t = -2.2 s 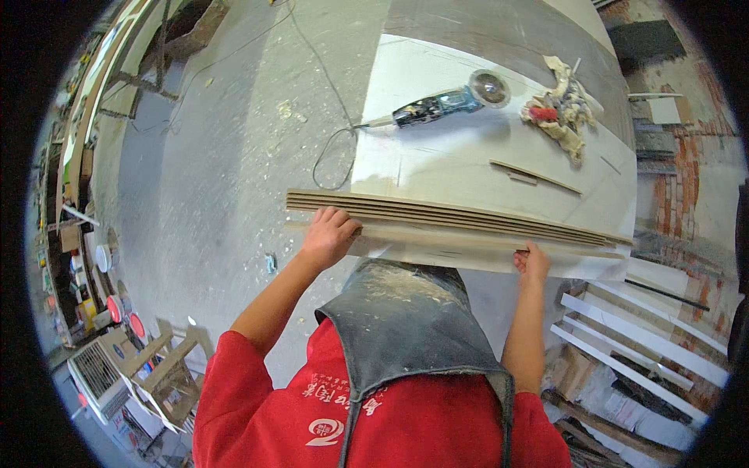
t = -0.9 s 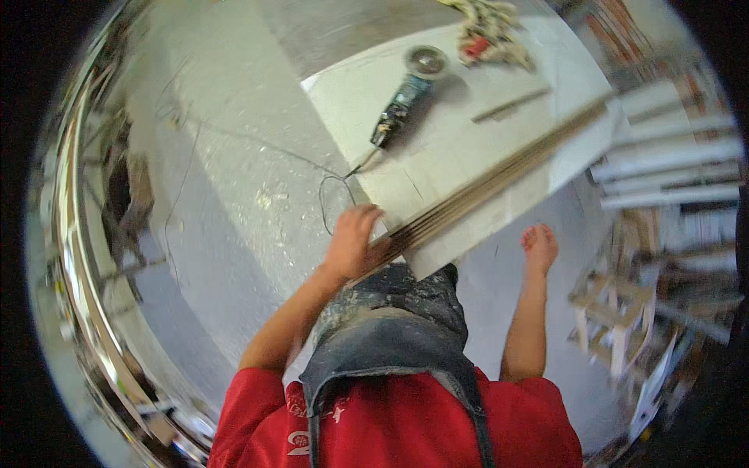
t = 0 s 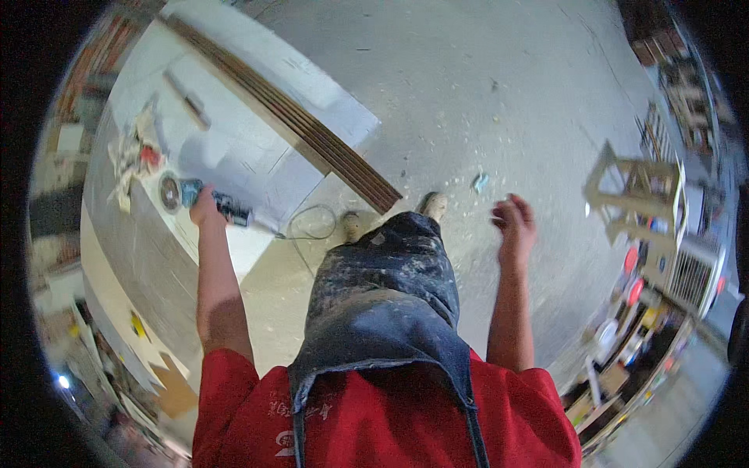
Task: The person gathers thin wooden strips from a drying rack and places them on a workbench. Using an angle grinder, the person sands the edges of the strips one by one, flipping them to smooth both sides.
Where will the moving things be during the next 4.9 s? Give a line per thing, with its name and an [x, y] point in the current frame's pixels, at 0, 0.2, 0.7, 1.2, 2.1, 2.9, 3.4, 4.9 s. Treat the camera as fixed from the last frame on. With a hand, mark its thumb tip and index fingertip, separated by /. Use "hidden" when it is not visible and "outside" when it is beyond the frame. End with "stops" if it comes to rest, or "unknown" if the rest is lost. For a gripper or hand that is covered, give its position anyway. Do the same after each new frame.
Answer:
teal angle grinder: [206, 201] [242, 224] [436, 358] [420, 274] [403, 215] [374, 255] [369, 253] [361, 266]
left hand: [210, 188]/[209, 194] [253, 215]/[245, 203] [367, 379]/[389, 324] [320, 222]/[353, 183] [318, 176]/[350, 146] [325, 174]/[344, 142] stops
right hand: [501, 201]/[502, 193] [414, 254]/[416, 242] [464, 327]/[448, 299] [437, 244]/[449, 236] [414, 182]/[439, 187] [367, 227]/[394, 217] [362, 224]/[388, 215] [345, 242]/[374, 229]

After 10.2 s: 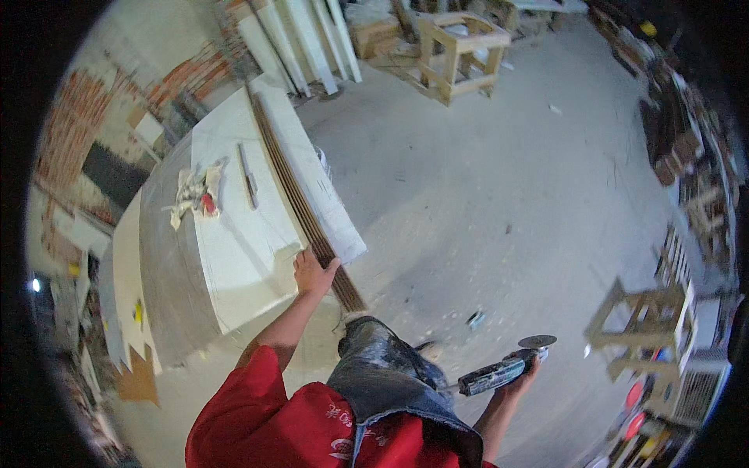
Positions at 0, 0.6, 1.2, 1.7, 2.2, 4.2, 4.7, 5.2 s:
teal angle grinder: [506, 370] [570, 224] [525, 102] [438, 53] [352, 35] [259, 86] [255, 80] [254, 81]
bundle of long wooden strips: [293, 193] [277, 171] [265, 169] [264, 168] [275, 148] [276, 118] [273, 111] [268, 103]
left hand: [340, 262]/[312, 244] [325, 249]/[304, 253] [296, 236]/[284, 245] [291, 220]/[282, 225] [296, 178]/[283, 179] [282, 116]/[268, 123] [281, 106]/[268, 114] [276, 100]/[261, 106]
right hand: [540, 354]/[528, 348] [584, 193]/[570, 195] [521, 76]/[511, 85] [428, 37]/[424, 47] [338, 27]/[339, 36] [246, 92]/[244, 99] stops

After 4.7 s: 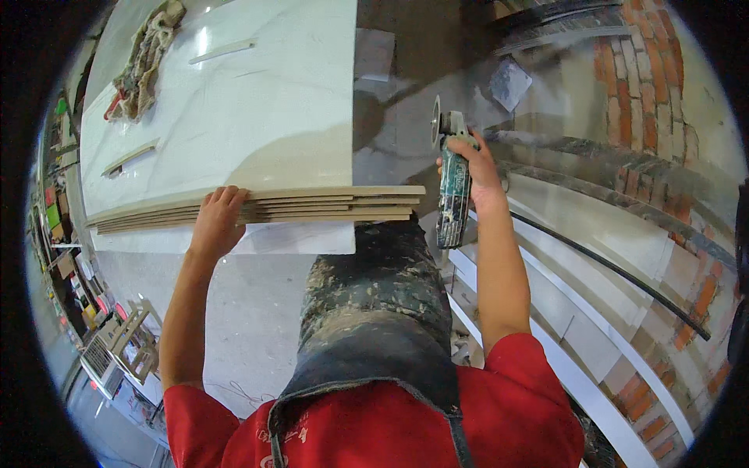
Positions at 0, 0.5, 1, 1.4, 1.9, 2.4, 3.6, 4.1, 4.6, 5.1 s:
teal angle grinder: [454, 178] [440, 177] [419, 177] [424, 186] [422, 184] [412, 183] [401, 186] [421, 186] [419, 188] [409, 186]
bundle of long wooden strips: [240, 206] [253, 206] [240, 208] [233, 211] [241, 208] [241, 209] [242, 209] [240, 205] [252, 207] [257, 205]
left hand: [236, 225]/[244, 191] [256, 222]/[266, 185] [260, 230]/[253, 187] [285, 243]/[264, 212] [324, 248]/[311, 211] [299, 231]/[287, 196] [314, 228]/[305, 181] [325, 226]/[316, 190] [335, 230]/[330, 186] [333, 229]/[328, 185]
right hand: [450, 142]/[455, 127] [431, 145]/[435, 121] [411, 147]/[420, 123] [418, 153]/[424, 133] [415, 154]/[423, 131] [400, 156]/[409, 129] [383, 161]/[398, 129] [407, 161]/[415, 133] [402, 164]/[405, 134] [389, 167]/[394, 132]

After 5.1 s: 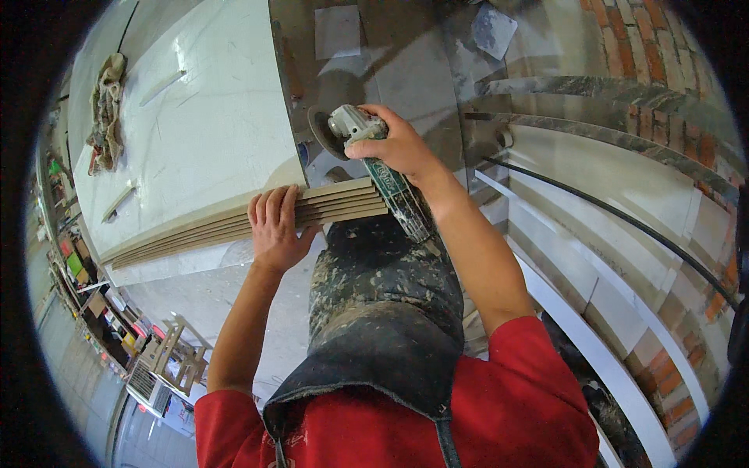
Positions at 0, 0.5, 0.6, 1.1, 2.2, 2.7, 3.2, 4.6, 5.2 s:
teal angle grinder: [380, 167] [425, 224] [422, 232] [411, 229] [416, 226] [417, 219] [413, 212] [503, 225] [379, 323]
bundle of long wooden strips: [232, 221] [237, 217] [240, 215] [251, 212] [249, 214] [246, 214] [244, 213] [168, 254] [144, 251]
left hand: [315, 226]/[296, 185] [314, 223]/[305, 186] [311, 223]/[303, 186] [308, 223]/[301, 188] [306, 223]/[299, 189] [305, 222]/[299, 190] [308, 223]/[301, 189] [240, 247]/[213, 215] [191, 235]/[180, 212]
right hand: [351, 152]/[354, 112] [406, 213]/[407, 172] [405, 221]/[406, 181] [391, 220]/[398, 179] [394, 222]/[396, 177] [395, 213]/[398, 168] [391, 205]/[392, 163] [531, 192]/[521, 186] [398, 325]/[401, 295]

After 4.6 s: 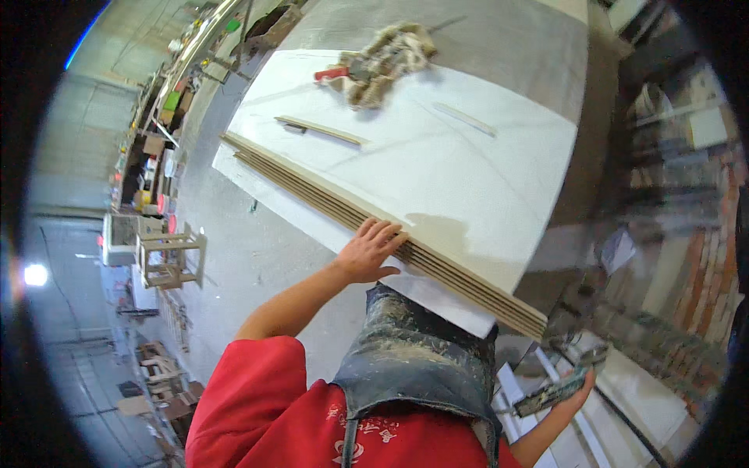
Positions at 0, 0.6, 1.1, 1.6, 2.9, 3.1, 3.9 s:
teal angle grinder: [562, 386] [475, 402] [386, 401] [305, 375] [255, 283] [247, 273] [251, 241]
bundle of long wooden strips: [370, 225] [321, 190] [318, 170] [304, 167] stops
short wooden piece: [295, 128] [295, 128] [295, 128] [307, 132] [268, 200] [275, 207] [274, 208]
left hand: [399, 273]/[410, 235] [353, 222]/[364, 198] [325, 179]/[334, 156] [318, 138]/[324, 134] [285, 195]/[287, 190] [290, 199]/[293, 195] [286, 203]/[295, 210]
right hand: [594, 372]/[587, 366] [511, 404]/[511, 389] [406, 417]/[417, 403] [322, 395]/[333, 387] [261, 280]/[288, 284] [256, 269]/[280, 275] [258, 237]/[284, 245]

